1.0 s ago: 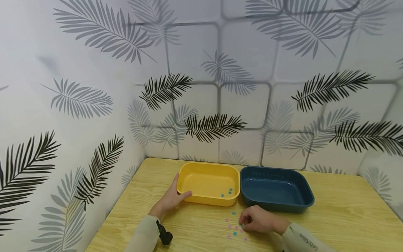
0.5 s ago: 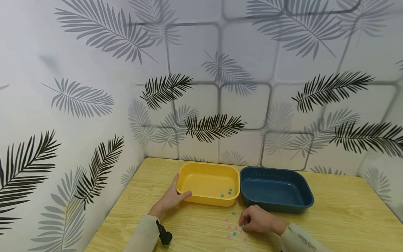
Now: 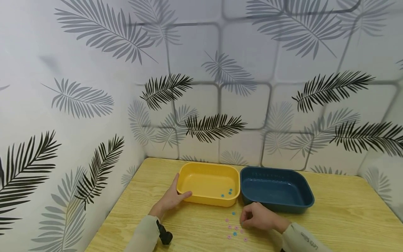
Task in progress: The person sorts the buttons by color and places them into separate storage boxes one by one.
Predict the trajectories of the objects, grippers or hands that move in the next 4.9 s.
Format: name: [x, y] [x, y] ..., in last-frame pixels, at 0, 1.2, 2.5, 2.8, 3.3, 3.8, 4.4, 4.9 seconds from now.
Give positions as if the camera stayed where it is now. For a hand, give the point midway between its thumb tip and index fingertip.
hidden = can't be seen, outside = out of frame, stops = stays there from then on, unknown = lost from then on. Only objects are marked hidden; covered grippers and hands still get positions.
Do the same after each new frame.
small blue button: [241, 225] [238, 211] [230, 193] [229, 191] [228, 187] [227, 183] [225, 181] [223, 190]
right hand: [240, 216] [236, 205] [228, 187] [228, 185] [226, 181] [226, 178] stops

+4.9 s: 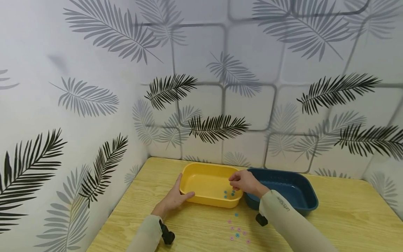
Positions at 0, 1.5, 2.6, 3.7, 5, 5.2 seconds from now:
small blue button: [237, 235] [237, 235] [238, 235] [239, 220] [235, 192] [234, 191]
right hand: [229, 178] [235, 223] [234, 226] [237, 213] [234, 187] [232, 186]

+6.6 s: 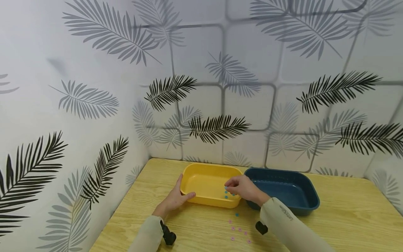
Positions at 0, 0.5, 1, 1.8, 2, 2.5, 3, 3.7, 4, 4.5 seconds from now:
small blue button: [225, 188] [222, 188] [220, 187] [217, 196] stops
right hand: [225, 182] [221, 182] [220, 181] [226, 183] [229, 189] [236, 204] [235, 207] stops

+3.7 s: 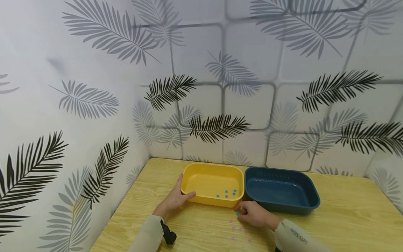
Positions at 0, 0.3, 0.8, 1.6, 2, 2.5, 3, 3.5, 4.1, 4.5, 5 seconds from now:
small blue button: [237, 213] [237, 214] [238, 215] hidden hidden [238, 218] [238, 215] [238, 208] [234, 195] [232, 193] [232, 189]
right hand: [234, 207] [234, 208] [234, 209] [236, 211] [237, 212] [237, 212] [236, 209] [236, 202] [233, 191] [231, 188] [231, 184]

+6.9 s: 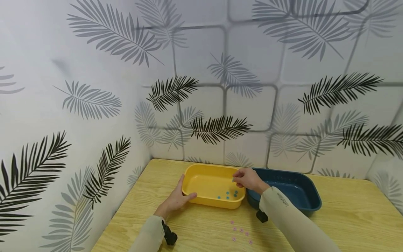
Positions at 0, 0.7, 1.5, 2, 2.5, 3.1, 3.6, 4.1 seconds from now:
small blue button: [233, 180] [233, 189] stops
right hand: [232, 174] [239, 176] [269, 184] [294, 184] [301, 186] unknown

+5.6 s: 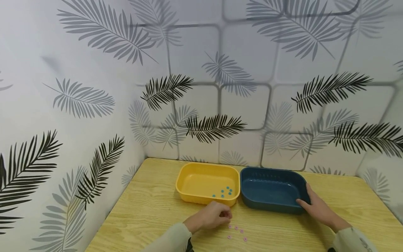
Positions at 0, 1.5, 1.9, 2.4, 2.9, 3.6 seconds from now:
small pink button: [230, 219] [243, 193] [245, 191] [248, 188] [250, 187] hidden
left hand: [230, 212] [241, 188] [243, 186] [245, 183] stops

